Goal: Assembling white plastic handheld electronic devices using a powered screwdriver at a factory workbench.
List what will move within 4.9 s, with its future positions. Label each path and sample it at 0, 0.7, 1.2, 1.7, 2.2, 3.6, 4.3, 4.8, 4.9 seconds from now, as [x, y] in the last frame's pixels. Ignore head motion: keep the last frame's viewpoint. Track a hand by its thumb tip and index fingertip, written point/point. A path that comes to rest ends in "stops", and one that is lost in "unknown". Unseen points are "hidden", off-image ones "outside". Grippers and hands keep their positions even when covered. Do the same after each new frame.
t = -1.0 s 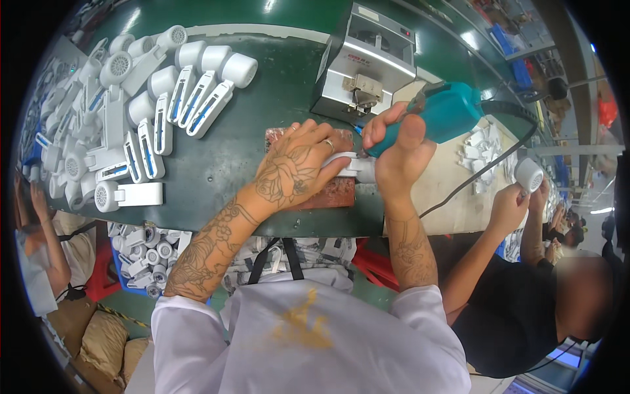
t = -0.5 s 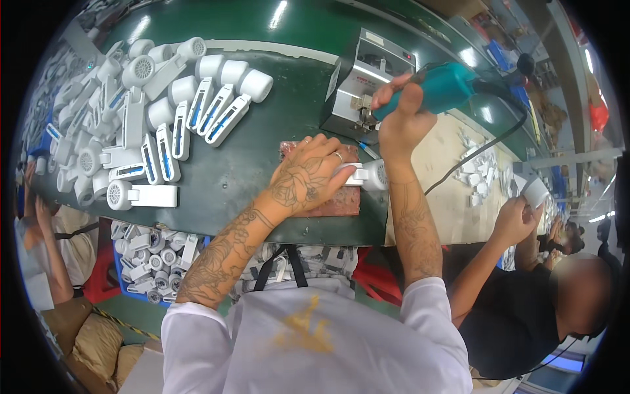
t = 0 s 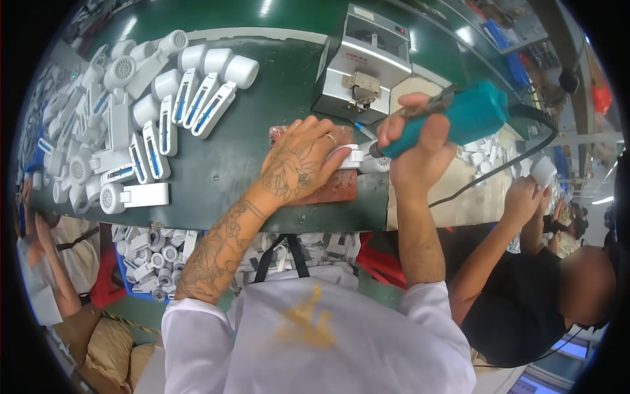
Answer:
teal electric screwdriver: [451, 120] [432, 130] [483, 209] [451, 217] [447, 224] [475, 121] [432, 95] [420, 105] [417, 102]
white handheld fan: [354, 157] [347, 155] [321, 147] [42, 201] hidden hidden hidden hidden hidden
left hand: [341, 154]/[337, 144] [339, 152]/[343, 142] [296, 166]/[290, 142] [43, 199]/[41, 208] [49, 156]/[44, 148] [341, 164]/[344, 151] [340, 155]/[340, 140] stops
right hand: [447, 116]/[401, 100] [415, 134]/[387, 129] [510, 228]/[474, 177] [463, 228]/[429, 192] [440, 234]/[413, 204] [473, 124]/[424, 87] [419, 85]/[386, 82] [406, 98]/[377, 101] [404, 96]/[375, 102]

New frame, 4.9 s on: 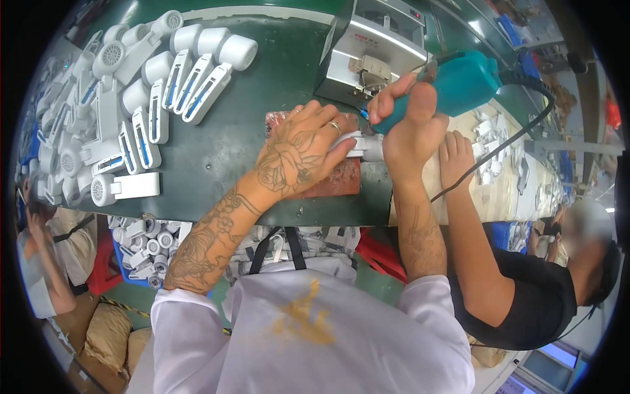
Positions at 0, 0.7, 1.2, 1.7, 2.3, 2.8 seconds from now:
teal electric screwdriver: [443, 92] [447, 55] [471, 122] [449, 124] [495, 171] [467, 161]
white handheld fan: [354, 146] [356, 145] [358, 142] [354, 144] [375, 167] [56, 219]
left hand: [349, 143]/[346, 128] [348, 145]/[352, 125] [352, 147]/[346, 130] [353, 150]/[348, 130] [350, 184]/[355, 163] [60, 220]/[54, 222]
right hand: [431, 83]/[394, 87] [433, 43]/[405, 41] [465, 111]/[419, 92] [446, 128]/[402, 117] [510, 171]/[481, 136] [453, 160]/[461, 141]

